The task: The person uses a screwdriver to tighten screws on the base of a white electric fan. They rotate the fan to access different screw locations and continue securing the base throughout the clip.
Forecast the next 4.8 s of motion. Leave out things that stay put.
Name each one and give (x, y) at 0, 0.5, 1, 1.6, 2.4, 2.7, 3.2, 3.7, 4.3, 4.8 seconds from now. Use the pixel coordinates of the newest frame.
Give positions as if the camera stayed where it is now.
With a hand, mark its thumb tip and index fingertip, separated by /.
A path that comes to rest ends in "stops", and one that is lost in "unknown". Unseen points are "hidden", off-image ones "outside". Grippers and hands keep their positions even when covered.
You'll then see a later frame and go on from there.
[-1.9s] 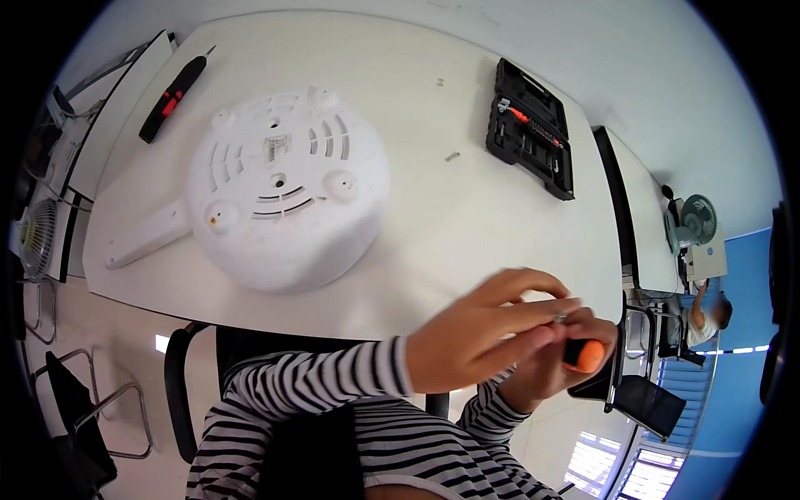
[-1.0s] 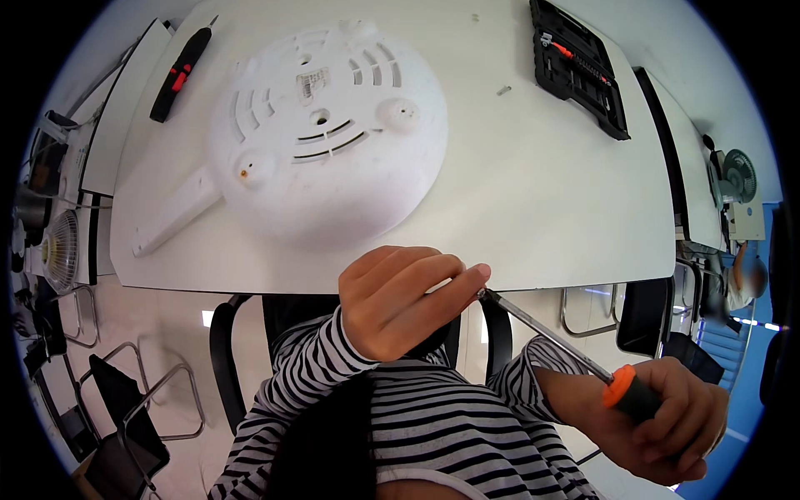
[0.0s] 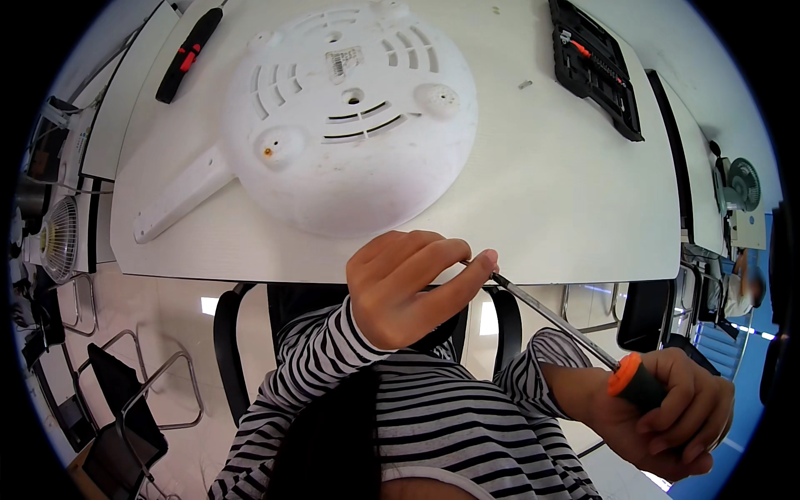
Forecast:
orange and black screwdriver: (624, 376) (617, 344) (697, 221) (625, 63) (550, 3) (568, 18) (528, 30) (476, 29) (554, 27) (592, 43)
long silver screw: (476, 266) (439, 264) (463, 133) (409, 104) (410, 94) (413, 105) (369, 128) (331, 144) (382, 127) (414, 111)
left hand: (471, 269)/(483, 253) (446, 258)/(445, 251) (294, 230)/(261, 202) (260, 230)/(251, 203) (252, 229)/(254, 208) (248, 243)/(249, 223) (240, 254)/(240, 235) (243, 262)/(241, 242) (252, 255)/(251, 235) unknown
right hand: (700, 472)/(699, 446) (677, 388)/(683, 306) (770, 278)/(747, 213) unknown

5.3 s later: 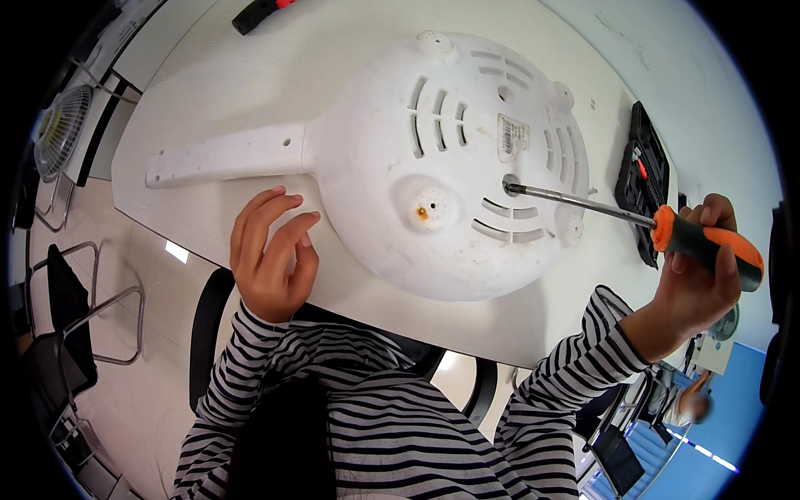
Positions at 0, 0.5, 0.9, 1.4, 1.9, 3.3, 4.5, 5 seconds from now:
orange and black screwdriver: (662, 229) (663, 236) (677, 275) (649, 357) (627, 342) (713, 239) hidden hidden
long silver screw: (510, 186) (505, 184) (512, 195) (534, 308) (539, 271) (570, 196) hidden hidden
left hand: (295, 235)/(308, 215) (293, 232)/(309, 212) (306, 257)/(306, 226) (511, 291)/(537, 267) (508, 279)/(544, 240) (409, 251)/(379, 182) (397, 239)/(396, 188) unknown
right hand: (729, 251)/(697, 207) (726, 260)/(702, 219) (726, 316)/(712, 266) (677, 392)/(679, 345) (657, 374)/(655, 335) unknown

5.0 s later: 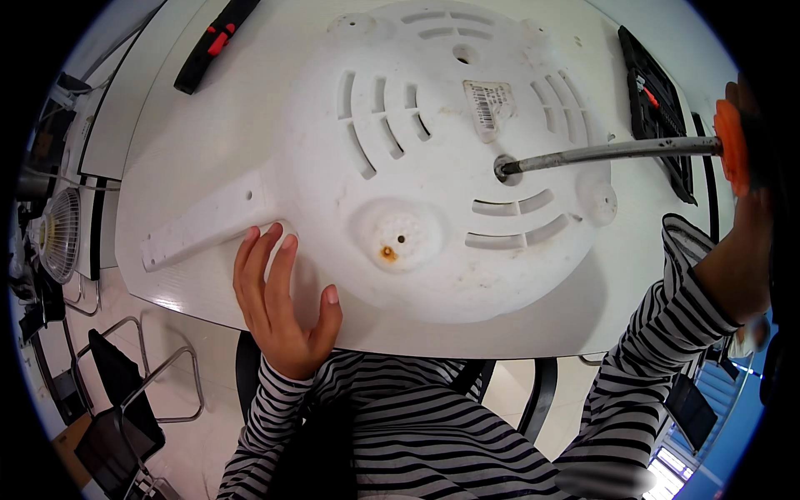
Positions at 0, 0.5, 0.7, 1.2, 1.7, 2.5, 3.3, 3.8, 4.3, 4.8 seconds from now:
orange and black screwdriver: hidden (694, 116) (709, 96) (719, 109) hidden hidden hidden hidden hidden hidden
long silver screw: hidden (504, 175) (541, 176) (554, 179) (729, 219) hidden (760, 242) (764, 244) hidden hidden

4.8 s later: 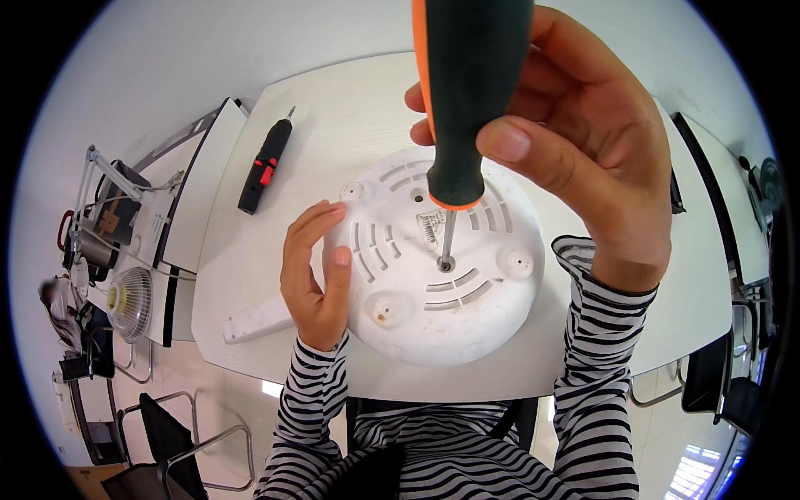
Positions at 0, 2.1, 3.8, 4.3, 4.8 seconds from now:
orange and black screwdriver: (458, 162) (454, 172) (569, 157) (507, 209) (490, 187)
long silver screw: (445, 265) (441, 267) (416, 274) stops
right hand: (469, 120)/(445, 20) (489, 152)/(445, 23) (716, 123)/(557, 62) (496, 154)/(529, 41) (545, 161)/outside

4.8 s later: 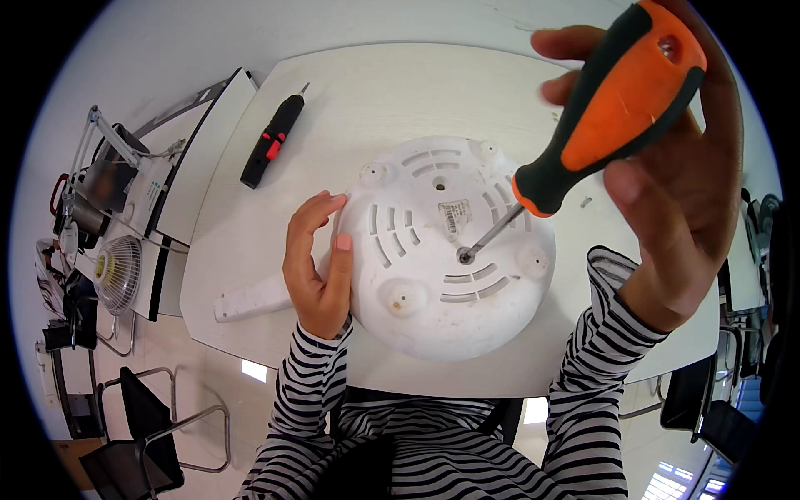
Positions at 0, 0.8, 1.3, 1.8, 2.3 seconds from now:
orange and black screwdriver: (550, 177) (569, 177) (696, 160) (709, 151) (722, 166)
long silver screw: (465, 256) (466, 256) (584, 199) (666, 174) (679, 179)
right hand: (604, 162)/(641, 0) (707, 144)/(703, 50) unknown

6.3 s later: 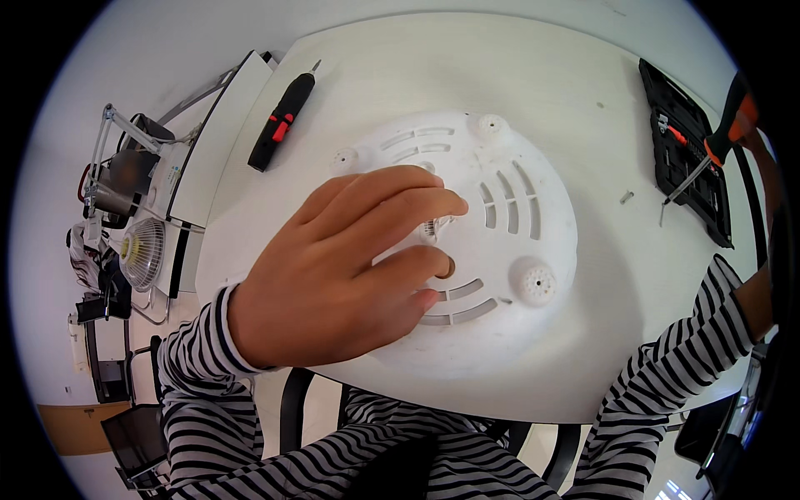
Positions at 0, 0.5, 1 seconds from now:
left hand: (399, 293)/(429, 265) (473, 214)/(507, 160) (612, 140)/(622, 117)

